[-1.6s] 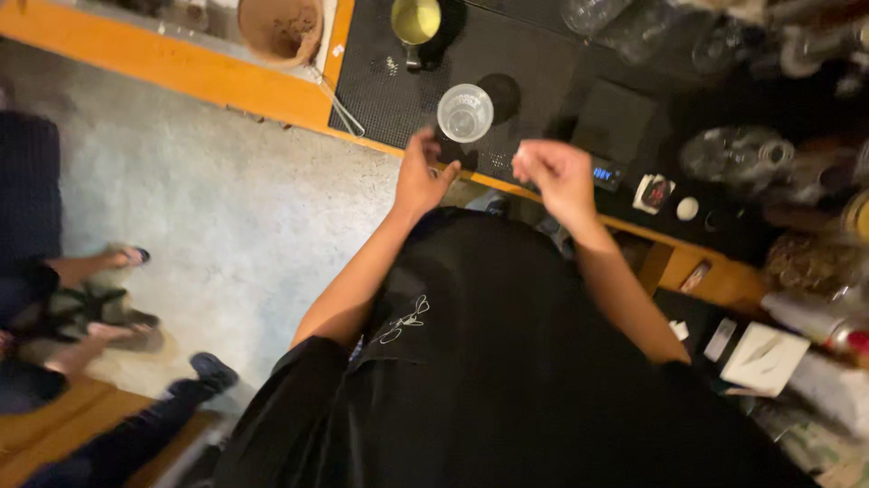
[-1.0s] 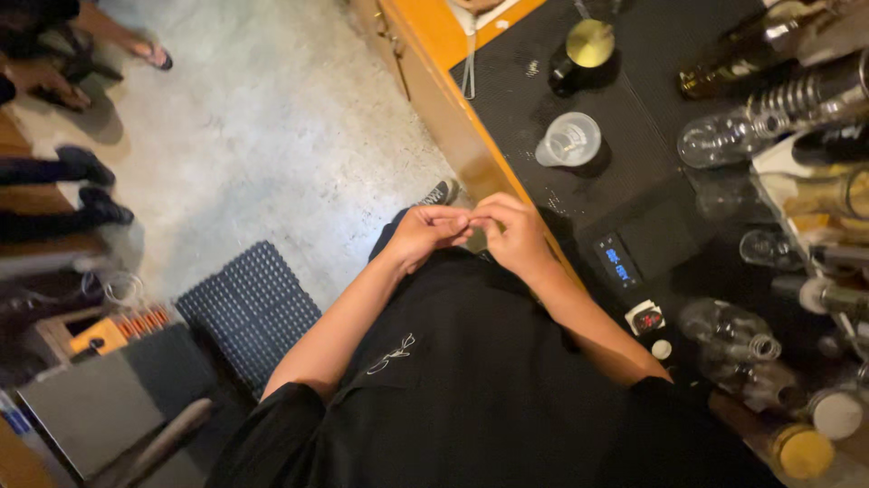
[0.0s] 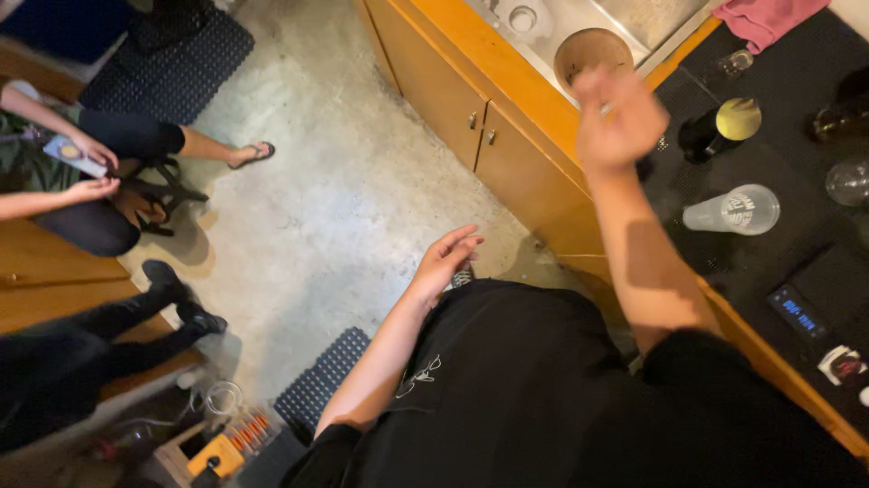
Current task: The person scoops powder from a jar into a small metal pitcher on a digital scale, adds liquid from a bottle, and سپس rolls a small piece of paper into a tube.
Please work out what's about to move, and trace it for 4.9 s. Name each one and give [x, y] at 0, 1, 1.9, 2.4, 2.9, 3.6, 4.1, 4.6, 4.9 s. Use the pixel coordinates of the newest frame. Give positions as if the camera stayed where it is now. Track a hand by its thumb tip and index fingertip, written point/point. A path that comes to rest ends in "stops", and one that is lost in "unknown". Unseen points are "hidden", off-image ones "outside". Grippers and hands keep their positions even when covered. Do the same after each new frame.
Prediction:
clear plastic cup with white print: [733, 211] [733, 211] [727, 268] [649, 294] [476, 391] outside outside outside outside
left hand: [473, 244]/[478, 228] [575, 254]/[591, 240] [740, 287]/[771, 241] [658, 322]/[645, 273] [501, 435]/[463, 400] outside outside outside outside
right hand: [589, 77]/[594, 90] [626, 281]/[652, 261] [754, 284]/[788, 245] [685, 312]/[676, 254] [487, 416]/[459, 371] outside outside outside outside

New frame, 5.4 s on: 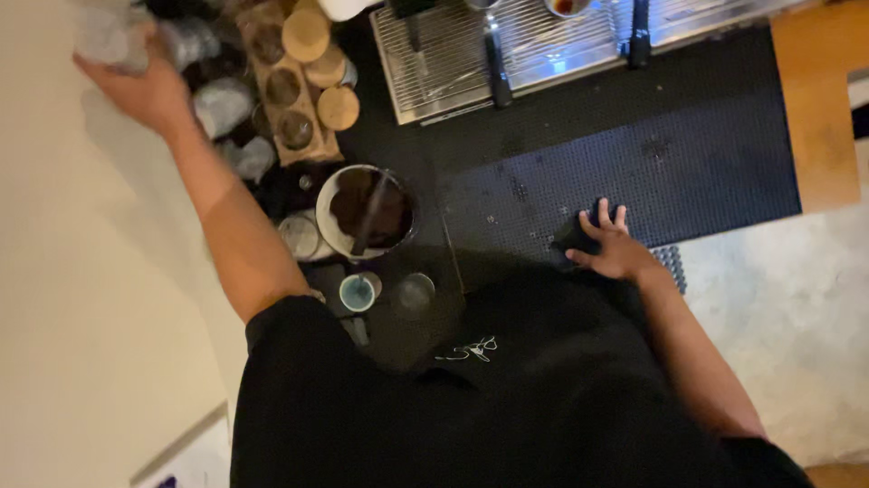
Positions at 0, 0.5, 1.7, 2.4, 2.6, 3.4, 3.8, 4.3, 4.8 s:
clear plastic cup with white print: [119, 41] [164, 48] [191, 39] hidden hidden hidden hidden hidden hidden
left hand: [157, 58]/[87, 62] [164, 44]/[74, 27] [252, 116]/[223, 104] [517, 196]/[532, 195] [597, 225]/[612, 221] [656, 264]/[651, 205] [667, 273]/[640, 221] [759, 354]/[754, 355] outside
right hand: [568, 255]/[583, 213] [566, 259]/[580, 216] [572, 249]/[580, 211] [579, 250]/[582, 214] [601, 243]/[601, 223] [685, 267]/[707, 208] [706, 257]/[730, 216] [763, 394]/[732, 389] outside

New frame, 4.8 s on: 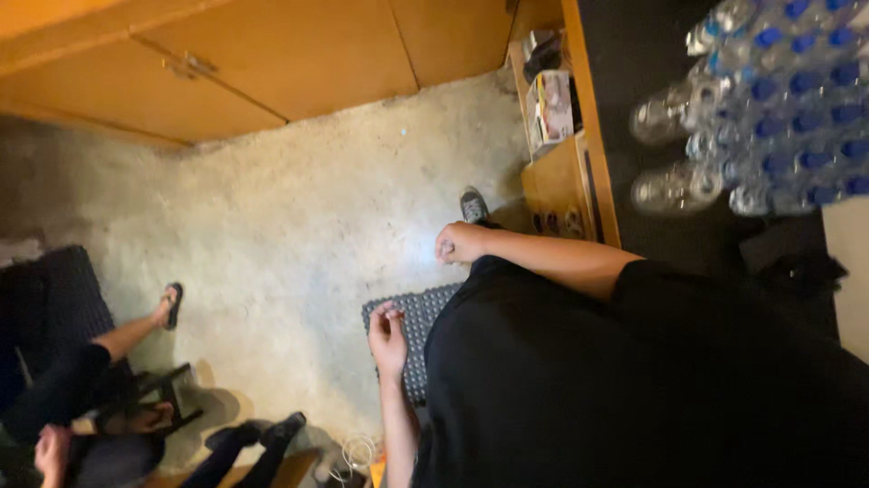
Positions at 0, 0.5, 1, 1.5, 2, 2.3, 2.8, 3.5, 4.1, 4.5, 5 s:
left hand: [392, 312]/[394, 302] [465, 64]/[451, 25] [379, 23]/[391, 3] outside outside outside outside outside outside outside outside
right hand: [442, 259]/[436, 255] [433, 52]/[395, 83] outside outside outside outside outside outside outside outside outside

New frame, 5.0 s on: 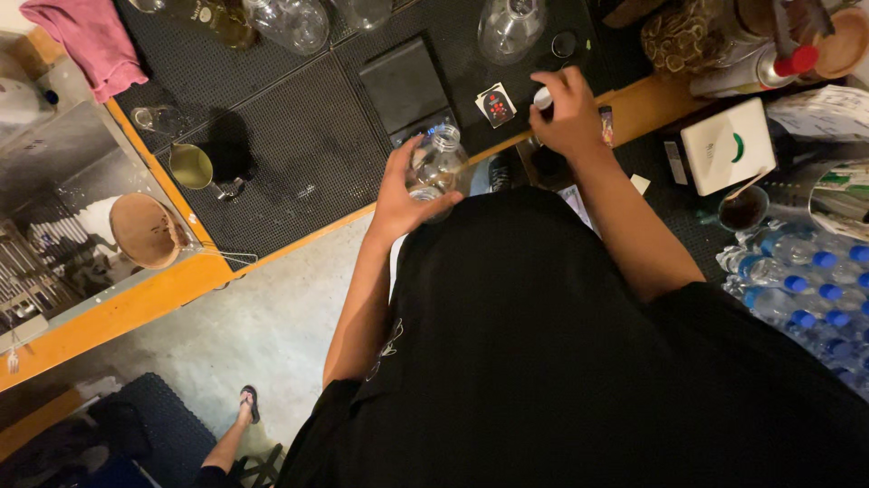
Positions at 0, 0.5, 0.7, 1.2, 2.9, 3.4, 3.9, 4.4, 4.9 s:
clear plastic bottle: [436, 168] [440, 167] [432, 168] [426, 173] [424, 178] [431, 144] outside outside hidden
clear plastic bottle: [511, 27] [511, 27] [511, 27] [511, 27] [511, 27] [511, 27] [569, 18] [571, 29] hidden
left hand: [459, 200]/[421, 136] [462, 201]/[425, 137] [454, 203]/[415, 141] [449, 206]/[408, 148] [449, 207]/[405, 154] [458, 172]/[405, 114] [497, 41]/outside [506, 73]/[456, 22] [479, 258]/[482, 240]
right hand: [535, 107]/[536, 83] [550, 28]/[564, 18] [549, 40]/[564, 21] [562, 73]/[589, 38] outside [524, 72]/[562, 13] [537, 46]/[617, 0] [519, 163]/[527, 162] [511, 153]/[530, 127]

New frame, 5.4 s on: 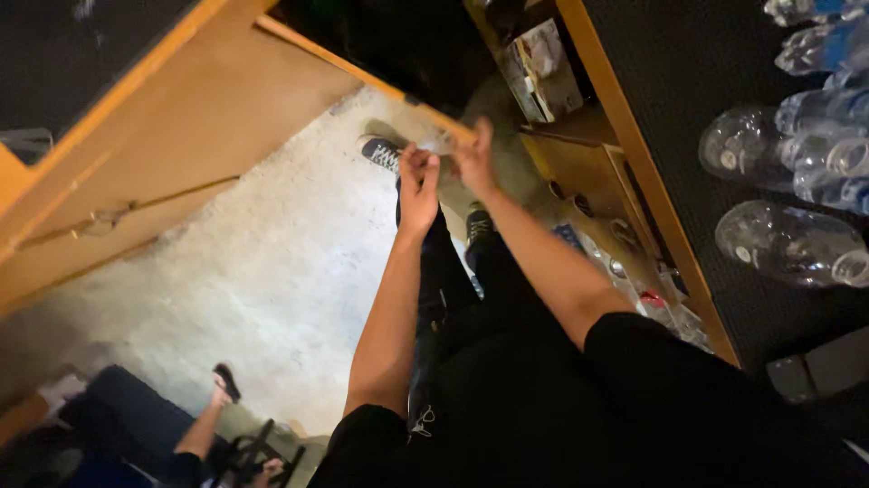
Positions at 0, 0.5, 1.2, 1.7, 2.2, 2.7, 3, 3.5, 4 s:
orange wooden cabinet door: [367, 79] [331, 150] [354, 174] [354, 174] [354, 174] [354, 174] [354, 174] [354, 174] [294, 109]
left hand: [434, 160]/[415, 142] [346, 219]/[332, 202] [400, 404]/[406, 391] [385, 409]/[395, 394] [325, 431]/[355, 405] [376, 440]/[385, 423] [379, 421]/[381, 402] [376, 342]/[376, 330] [347, 209]/[336, 191]
right hand: [444, 138]/[453, 120] [409, 269]/[403, 251] [427, 377]/[420, 363] [383, 429]/[372, 414] outside/[341, 479] [394, 476]/[375, 472] [390, 477]/[384, 470] [414, 373]/[428, 367] [435, 219]/[429, 212]

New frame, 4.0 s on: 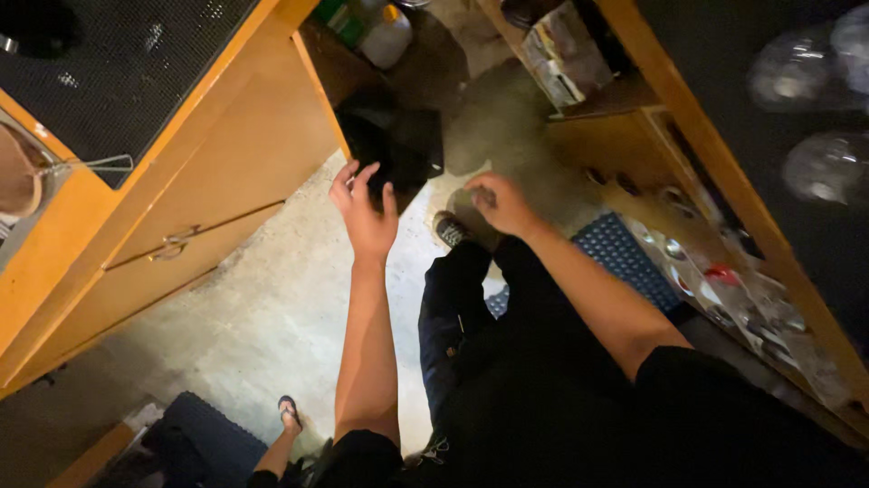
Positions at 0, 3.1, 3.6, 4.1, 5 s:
orange wooden cabinet door: [330, 115] [347, 102] [349, 83] [336, 126] [280, 131]
left hand: [387, 186]/[375, 167] [404, 201]/[413, 223] [396, 199]/[405, 223] [392, 205]/[396, 227] [433, 210]/[429, 222]
right hand: [474, 200]/[468, 193] [438, 19]/outside unknown

